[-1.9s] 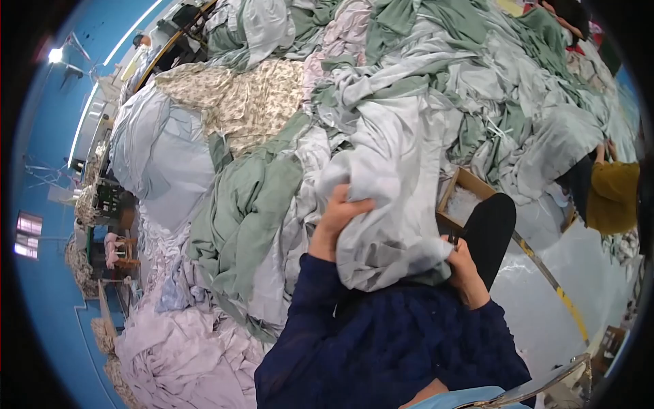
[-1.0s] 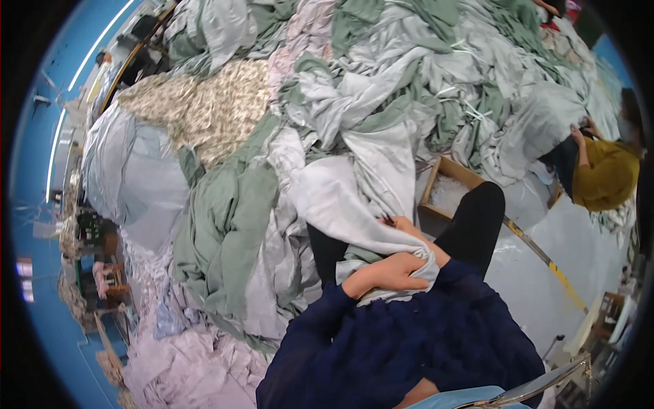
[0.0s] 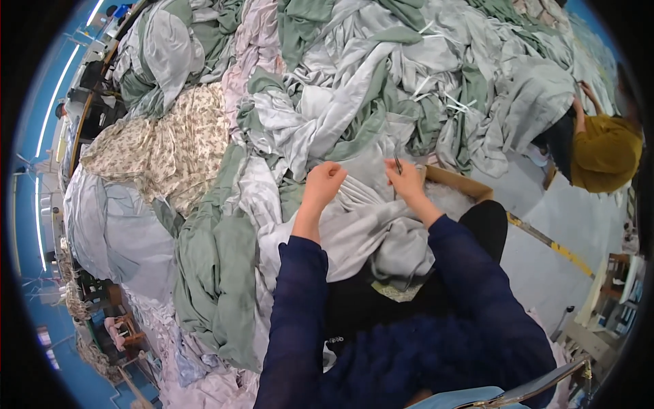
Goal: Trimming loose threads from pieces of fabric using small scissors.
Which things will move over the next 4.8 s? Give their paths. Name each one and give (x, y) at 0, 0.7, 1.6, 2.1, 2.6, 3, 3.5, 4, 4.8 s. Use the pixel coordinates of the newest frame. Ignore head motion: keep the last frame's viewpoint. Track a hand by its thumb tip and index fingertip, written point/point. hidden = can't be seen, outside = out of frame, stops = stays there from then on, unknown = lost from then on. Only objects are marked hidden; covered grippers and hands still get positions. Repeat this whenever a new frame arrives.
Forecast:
green and grey-white two-sided fabric cover: (363, 204) (358, 192) (278, 101) (338, 258) (320, 251) (300, 272) (310, 270) (309, 268) (328, 251)
small black thread snips: (399, 167) (387, 164) (435, 133) (471, 110) (393, 203) (353, 280) (359, 279) (365, 277) (483, 188)
left hand: (344, 171)/(340, 170) (345, 162)/(344, 148) unknown

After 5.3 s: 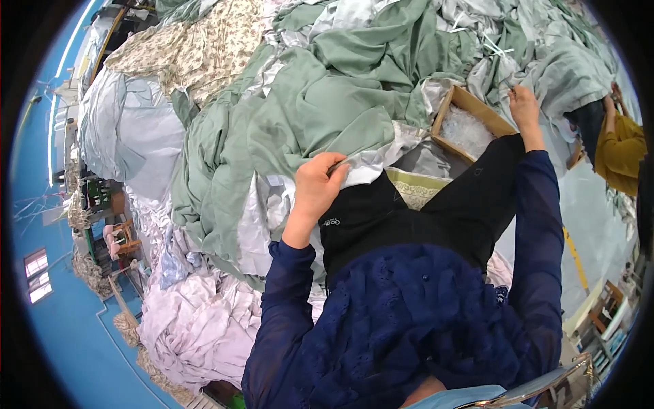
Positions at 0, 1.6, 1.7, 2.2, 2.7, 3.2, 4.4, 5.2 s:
green and grey-white two-sided fabric cover: (337, 112) (364, 110) (364, 111) (361, 114) (366, 108) (364, 101) (357, 112) (355, 113)
small black thread snips: hidden (418, 159) (422, 157) (446, 120) (544, 60) hidden (407, 187) (401, 177)
left hand: (345, 166)/(341, 158) (378, 169)/(382, 166) (378, 170)/(383, 166) (373, 174)/(374, 175) (365, 168)/(366, 169) (353, 150)/(346, 152) (332, 151)/(325, 152) (335, 153)/(327, 156)
right hand: (510, 91)/(515, 91) (405, 165)/(407, 166) (405, 164)/(407, 168) (429, 125)/(425, 129) (528, 62)/(528, 61) (517, 94)/(521, 76) (395, 194)/(402, 182) (395, 194)/(398, 184)

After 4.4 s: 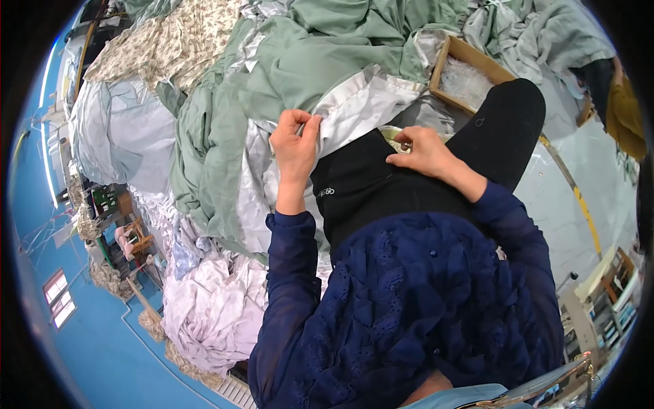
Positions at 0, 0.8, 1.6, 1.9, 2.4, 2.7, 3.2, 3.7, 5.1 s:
green and grey-white two-sided fabric cover: (337, 72) (335, 73) (304, 97) (310, 99) (320, 88) (317, 86) (296, 86) (322, 91) (327, 93)
small black thread snips: (405, 146) (397, 136) (376, 130) (413, 119) (441, 78) (427, 71) (415, 73) (422, 97) (406, 128)
left hand: (316, 117)/(309, 119) (319, 119)/(312, 123) (352, 148)/(352, 148) (342, 157)/(338, 154) (271, 165)/(268, 164) (236, 160)/(238, 161) (197, 176)/(196, 177) (246, 194)/(243, 193) (378, 126)/(382, 122)
right hand: (393, 155)/(400, 142) (393, 155)/(396, 144) (377, 140)/(359, 121) (398, 128)/(401, 126) (425, 92)/(430, 93) (412, 85)/(419, 88) (393, 89)/(401, 80) (423, 96)/(421, 92) (409, 133)/(401, 112)

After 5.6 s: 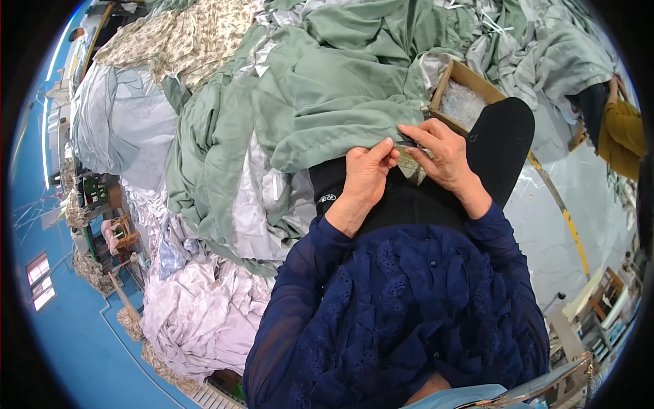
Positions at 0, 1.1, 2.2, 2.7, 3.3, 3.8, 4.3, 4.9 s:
green and grey-white two-sided fabric cover: (342, 102) (347, 100) (352, 100) (353, 101) (352, 99) (329, 87) (322, 112) (328, 114)
small black thread snips: (408, 144) (408, 142) (406, 140) (406, 139) (434, 138) (389, 119) (372, 172) (387, 163)
left hand: (388, 139)/(389, 138) (391, 139)/(391, 139) (395, 141)/(396, 137) (396, 141)/(397, 137) (393, 139)/(393, 134) (279, 166)/(275, 143) (237, 185)/(241, 175) (329, 177)/(318, 177)
right hand: (414, 148)/(406, 126) (411, 147)/(407, 129) (410, 145)/(407, 129) (413, 144)/(409, 129) (418, 141)/(418, 120) (386, 122)/(385, 111) (386, 162)/(378, 157) (395, 157)/(387, 153)

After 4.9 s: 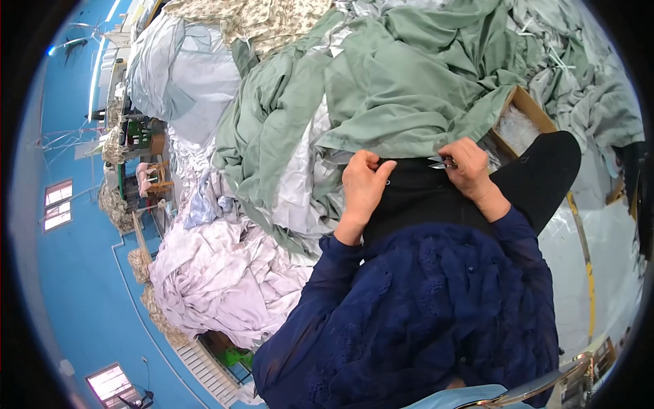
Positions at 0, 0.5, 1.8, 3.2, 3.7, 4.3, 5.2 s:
green and grey-white two-sided fabric cover: (399, 102) (396, 103) (413, 88) (392, 87) (387, 88) (386, 87) (408, 91)
small black thread snips: (443, 162) (449, 157) (441, 143) (507, 77) (506, 76) (518, 83) (510, 82)
left hand: (386, 162)/(376, 159) (369, 168)/(361, 170) (374, 144)/(379, 130) (285, 137)/(290, 140) (289, 126)/(289, 132) (296, 120)/(298, 127) (189, 266)/(190, 194)
right hand: (452, 158)/(446, 152) (455, 154)/(450, 147) (440, 149)/(439, 131) (495, 81)/(500, 87) (496, 79)/(499, 85) (506, 84)/(510, 91) (497, 84)/(502, 92)

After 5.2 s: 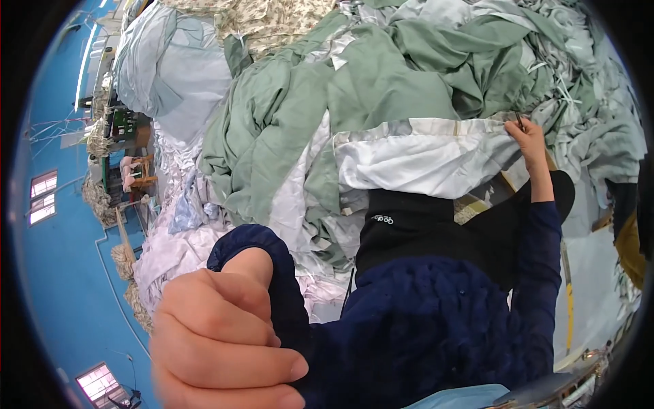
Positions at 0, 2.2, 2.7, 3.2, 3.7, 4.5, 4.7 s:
green and grey-white two-sided fabric cover: (414, 118) (422, 116) (393, 119) (384, 111) (439, 111) (431, 114) (404, 115)
small black thread snips: (520, 123) (517, 135) (500, 118) (494, 102) (532, 115) (509, 126) (485, 111)
left hand: outside (217, 146)/(226, 145) (186, 164)/(190, 159) (252, 154)/(250, 154) (406, 122)/(403, 117) (361, 119)/(365, 127) (332, 130)/(335, 144)
right hand: (507, 123)/(510, 131) (506, 140)/(505, 133) (501, 126)/(501, 116) (486, 112)/(485, 111) (523, 124)/(522, 122) (496, 135)/(500, 139) (472, 117)/(475, 118)

